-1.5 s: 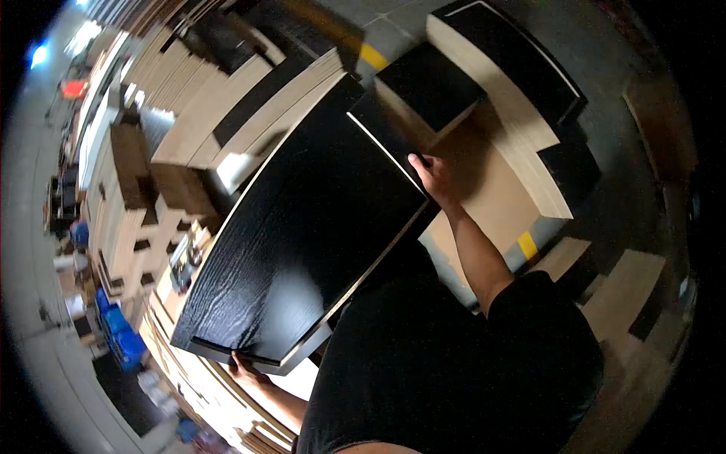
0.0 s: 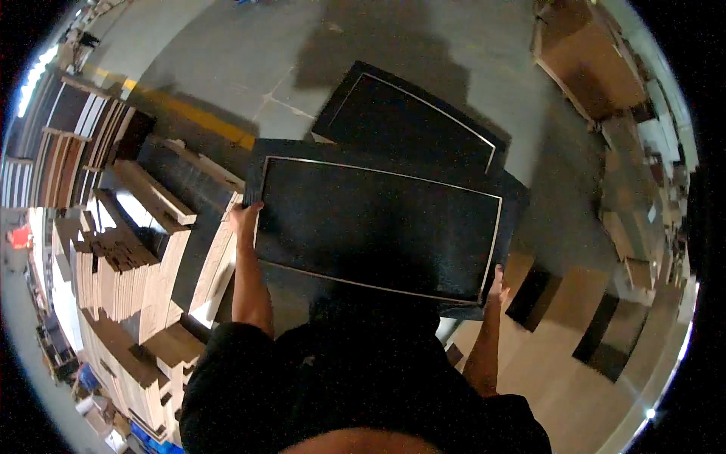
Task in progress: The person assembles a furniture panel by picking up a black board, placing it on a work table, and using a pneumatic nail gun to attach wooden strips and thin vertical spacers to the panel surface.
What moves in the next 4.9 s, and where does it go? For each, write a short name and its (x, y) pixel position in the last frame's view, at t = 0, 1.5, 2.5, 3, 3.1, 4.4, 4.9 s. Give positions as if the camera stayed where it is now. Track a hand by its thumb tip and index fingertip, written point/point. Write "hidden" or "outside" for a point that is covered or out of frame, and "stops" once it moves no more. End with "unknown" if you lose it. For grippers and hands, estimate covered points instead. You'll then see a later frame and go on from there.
black panel with border strips: (378, 227) (436, 124) (426, 90) (423, 126) (424, 125) (418, 132) (418, 131)
left hand: (260, 205)/(247, 208) (275, 119)/(289, 127) (296, 56)/(296, 61) (339, 90)/(324, 100) (341, 90)/(325, 100) (297, 145)/(291, 132) (302, 144)/(296, 129)
right hand: (497, 266)/(501, 272) (538, 186)/(528, 193) (547, 152)/(533, 147) (512, 178)/(509, 199) (512, 179)/(511, 201) (465, 235)/(483, 233) (466, 238)/(479, 236)

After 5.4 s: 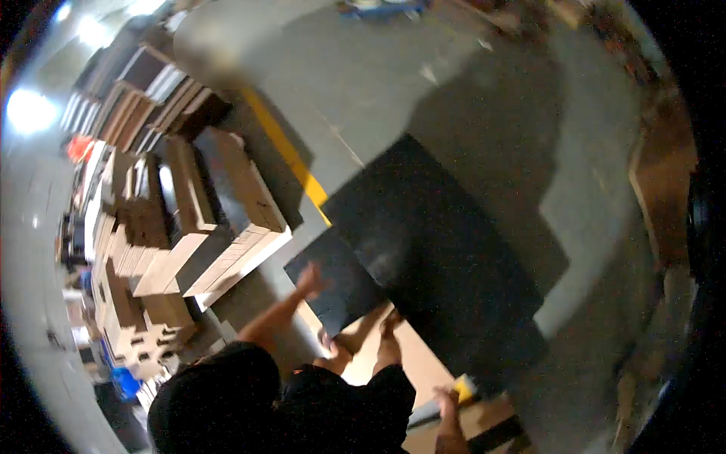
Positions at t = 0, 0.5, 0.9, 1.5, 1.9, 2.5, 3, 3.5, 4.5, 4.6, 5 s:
left hand: (331, 282)/(315, 263) (314, 364)/(312, 362) (340, 436)/(344, 437) (364, 452)/(369, 451) unknown
right hand: (438, 386)/(438, 386) (431, 367)/(435, 365) (407, 355)/(411, 360) (328, 377)/(332, 379) (279, 379)/(282, 379) (250, 441)/(252, 439) outside (285, 451)/(287, 450) unknown

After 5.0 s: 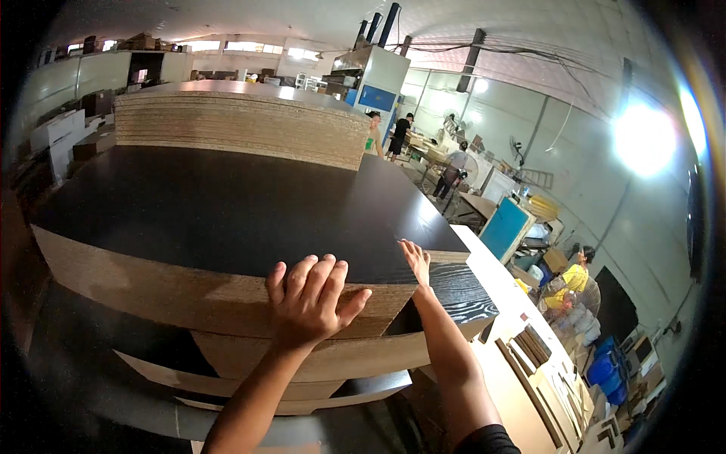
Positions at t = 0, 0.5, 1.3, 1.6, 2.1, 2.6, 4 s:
black wood-grain board: (408, 208) (420, 220) (446, 283) (481, 339) (491, 412) (523, 453) (509, 432)
left hand: (365, 293)/(338, 269) (363, 288)/(337, 266) (354, 279)/(332, 256) (373, 372)/(346, 341) (417, 353)/(421, 347) (474, 440)/(480, 432) (473, 438)/(464, 446)
right hand: (402, 262)/(397, 244) (412, 290)/(429, 278) (485, 357)/(476, 354) (518, 421)/(511, 419) outside unknown

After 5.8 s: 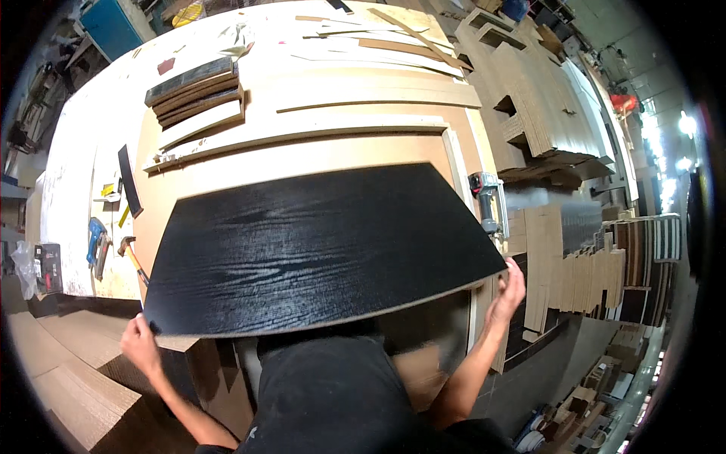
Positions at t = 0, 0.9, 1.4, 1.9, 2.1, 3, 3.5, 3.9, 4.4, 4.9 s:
black wood-grain board: (318, 250) (317, 196) (302, 210) (290, 221) (291, 223) (308, 220) (306, 220) (297, 184) (268, 227) (289, 243)
left hand: (137, 315)/(140, 323) (128, 205)/(142, 193) (193, 220)/(179, 218) (172, 240)/(175, 234) (168, 253)/(176, 248) (170, 278)/(168, 279) (184, 184)/(181, 188) (166, 166)/(166, 175) (99, 292)/(114, 246) (167, 327)/(174, 296)
right hand: (512, 273)/(506, 266) (461, 169)/(462, 166) (448, 186)/(442, 190) (451, 212)/(447, 215) (450, 259)/(446, 260) (442, 290)/(439, 290) (436, 199)/(437, 207) (466, 161)/(463, 175) (499, 212)/(495, 201) (478, 250)/(463, 243)

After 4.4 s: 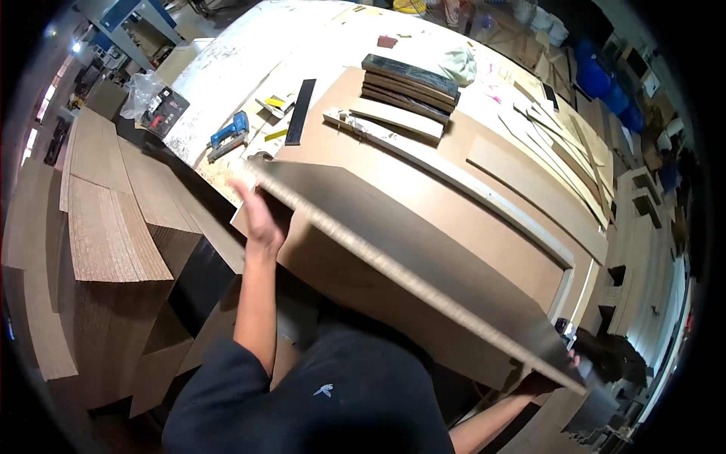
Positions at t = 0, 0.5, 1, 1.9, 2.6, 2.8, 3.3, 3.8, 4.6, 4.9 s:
black wood-grain board: (420, 255) (416, 272) (413, 284) (446, 272) (451, 267) stops
long black-faced wooden strip: (542, 203) (542, 203) (542, 203) (542, 203) (542, 203) (542, 203) (540, 204) (533, 201) (453, 273) (454, 261)
left hand: (226, 183)/(267, 157) (253, 253)/(280, 234) (285, 274)/(291, 291) (342, 248)/(332, 235) (386, 215)/(370, 192) (484, 193)/(484, 165) (492, 180)/(498, 164) (494, 154)/(471, 153) (389, 205)/(362, 207) (391, 189)/(364, 193)
right hand: (561, 362)/(564, 351) (521, 378)/(515, 365) (508, 385)/(483, 387) (508, 364)/(499, 367) (502, 373)/(494, 371) (499, 373)/(489, 375) (493, 369)/(491, 372) (492, 364)/(492, 367) (491, 361)/(495, 360) (490, 362)/(493, 360)

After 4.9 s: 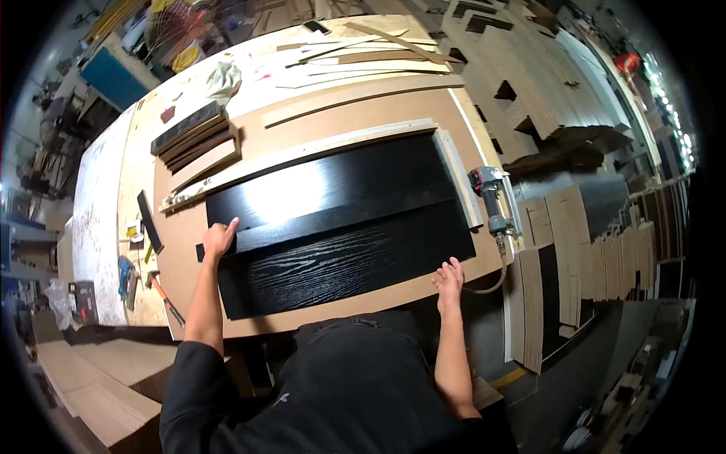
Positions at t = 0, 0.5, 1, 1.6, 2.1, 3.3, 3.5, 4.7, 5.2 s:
long black-faced wooden strip: (335, 221) (330, 220) (334, 223) (330, 183) (329, 185) (330, 197) (331, 199) (331, 200) (322, 189)
gray pneumatic nail gun: (495, 201) (495, 201) (495, 201) (495, 201) (495, 201) (474, 150) (464, 144) (462, 146) (435, 151)
left hand: (237, 219)/(227, 240) (224, 282)/(207, 284) (254, 270)/(220, 264) (292, 198)/(291, 182) (343, 185)/(347, 164) unknown
right hand: (445, 265)/(450, 259) (458, 256)/(466, 256) (447, 235)/(458, 234) (412, 153)/(423, 160) (420, 148)/(422, 153) (471, 153)/(471, 152) (459, 146)/(458, 147) (460, 149)/(459, 149) (434, 157)/(431, 155)

